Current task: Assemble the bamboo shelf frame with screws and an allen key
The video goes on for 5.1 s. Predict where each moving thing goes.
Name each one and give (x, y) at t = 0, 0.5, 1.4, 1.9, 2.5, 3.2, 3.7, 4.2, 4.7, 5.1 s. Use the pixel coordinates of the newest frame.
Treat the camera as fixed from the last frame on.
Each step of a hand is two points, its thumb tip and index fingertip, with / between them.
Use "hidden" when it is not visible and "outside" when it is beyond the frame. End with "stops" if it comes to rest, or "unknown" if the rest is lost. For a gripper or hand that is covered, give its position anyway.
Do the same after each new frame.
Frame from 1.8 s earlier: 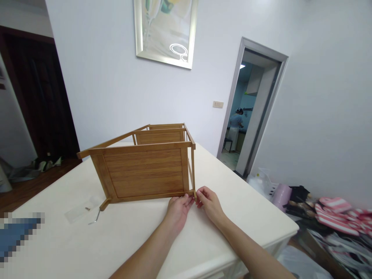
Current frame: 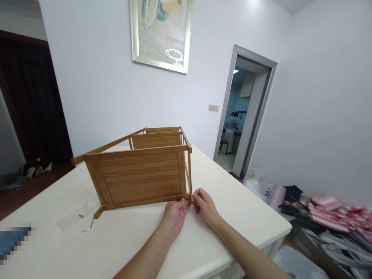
bamboo shelf frame: (142, 166) (142, 166) (143, 166) (144, 166) (146, 166) (150, 166) (157, 167) (162, 165) (159, 168) (158, 168)
left hand: (186, 199)/(186, 197) (188, 204)/(186, 199) (188, 206)/(188, 196) (187, 207)/(189, 197) (188, 205)/(189, 197) (186, 201)/(185, 199) (166, 206)/(164, 208) (107, 200)/(111, 199) (111, 206)/(114, 207) (112, 204)/(116, 207)
right hand: (193, 193)/(195, 198) (193, 192)/(195, 197) (193, 192)/(194, 198) (193, 191)/(194, 199) (195, 196)/(194, 199) (193, 198)/(193, 199) (200, 198)/(198, 202) (205, 193)/(201, 197) (204, 197)/(200, 197) (205, 197)/(200, 196)

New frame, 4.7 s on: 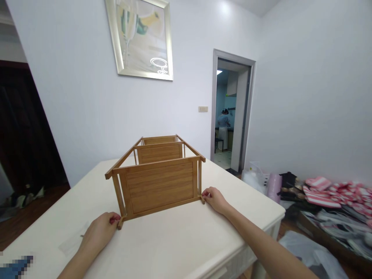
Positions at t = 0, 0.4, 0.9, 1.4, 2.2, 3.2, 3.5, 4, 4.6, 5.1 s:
bamboo shelf frame: (159, 175) (157, 175) (158, 176) (158, 176) (158, 176) (158, 176) (158, 176) (159, 176) (161, 175) (168, 172)
left hand: (115, 220)/(119, 221) (116, 218)/(120, 221) (117, 219)/(121, 224) (116, 219)/(119, 220) (117, 219)/(121, 222) (116, 218)/(120, 221) (117, 220)/(120, 226) (116, 222)/(119, 225) (118, 221)/(122, 223) (122, 218)/(126, 225)

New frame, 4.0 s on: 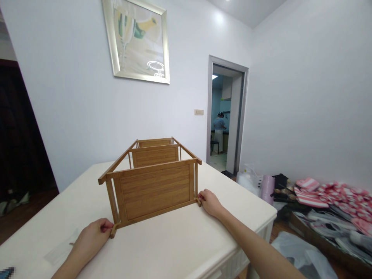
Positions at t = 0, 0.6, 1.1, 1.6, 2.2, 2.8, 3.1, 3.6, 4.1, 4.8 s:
bamboo shelf frame: (154, 179) (156, 178) (162, 176) (162, 175) (169, 175) (169, 175) (165, 178) stops
silver allen key: hidden hidden hidden hidden (85, 246) (85, 246) (95, 238) (109, 228) (121, 218) (128, 227)
left hand: (108, 229)/(111, 232) (110, 227)/(114, 229) (115, 223)/(119, 231) (115, 224)/(120, 227) (129, 224)/(133, 227) (81, 232)/(85, 233) (85, 251)/(82, 249) (87, 248)/(87, 248) (115, 224)/(122, 218) (116, 228)/(125, 226)
right hand: (202, 199)/(198, 200) (203, 198)/(200, 199) (203, 192)/(201, 196) (201, 192)/(200, 196) (204, 190)/(205, 188) (196, 197)/(196, 202) (172, 220)/(171, 228) (136, 236)/(134, 245) (155, 205)/(153, 210) (159, 198)/(157, 200)

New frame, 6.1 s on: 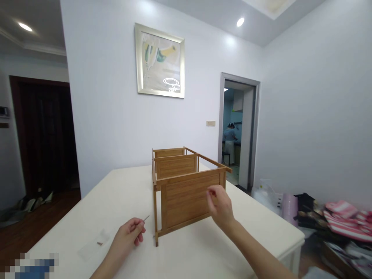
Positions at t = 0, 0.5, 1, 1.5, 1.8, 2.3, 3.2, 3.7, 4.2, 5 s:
bamboo shelf frame: (185, 190) (185, 190) (192, 190) stops
silver allen key: (145, 219) (151, 222) (161, 225) (155, 182) (156, 191) stops
left hand: (147, 219)/(145, 227) (152, 221)/(151, 227) (160, 227)/(158, 230) (155, 183)/(153, 185) (151, 193)/(153, 194) (151, 192)/(155, 189) (148, 190)/(148, 188) stops
right hand: (210, 192)/(208, 191) (224, 195)/(227, 191) (227, 194)/(226, 193) (235, 192)/(228, 194) (227, 196)/(227, 196) stops

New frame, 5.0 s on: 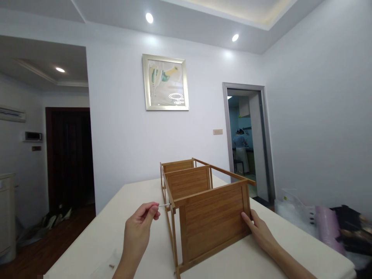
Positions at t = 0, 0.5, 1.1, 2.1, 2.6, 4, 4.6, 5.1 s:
left hand: (157, 204)/(157, 205) (159, 205)/(152, 195) (153, 207)/(152, 205) (148, 206)/(151, 209) (149, 206)/(152, 209) (150, 206)/(154, 209) (149, 208)/(153, 210) (146, 205)/(150, 208)
right hand: (242, 212)/(243, 214) (243, 212)/(243, 214) (244, 218)/(248, 216) (173, 214)/(172, 201) (175, 212)/(173, 199) (172, 210)/(170, 203) (170, 211)/(173, 199) (165, 210)/(172, 202)

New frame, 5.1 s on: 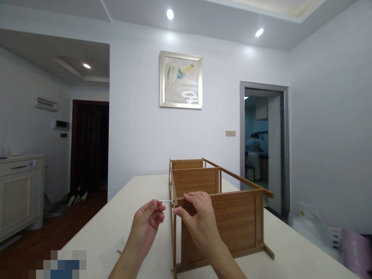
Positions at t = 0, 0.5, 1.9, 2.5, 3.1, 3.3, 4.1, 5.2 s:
left hand: (156, 199)/(159, 202) (153, 198)/(156, 201) (157, 200)/(157, 204) (157, 201)/(158, 201) (155, 197)/(158, 199) (157, 197)/(158, 204) (157, 197)/(156, 194) (157, 198)/(153, 194)

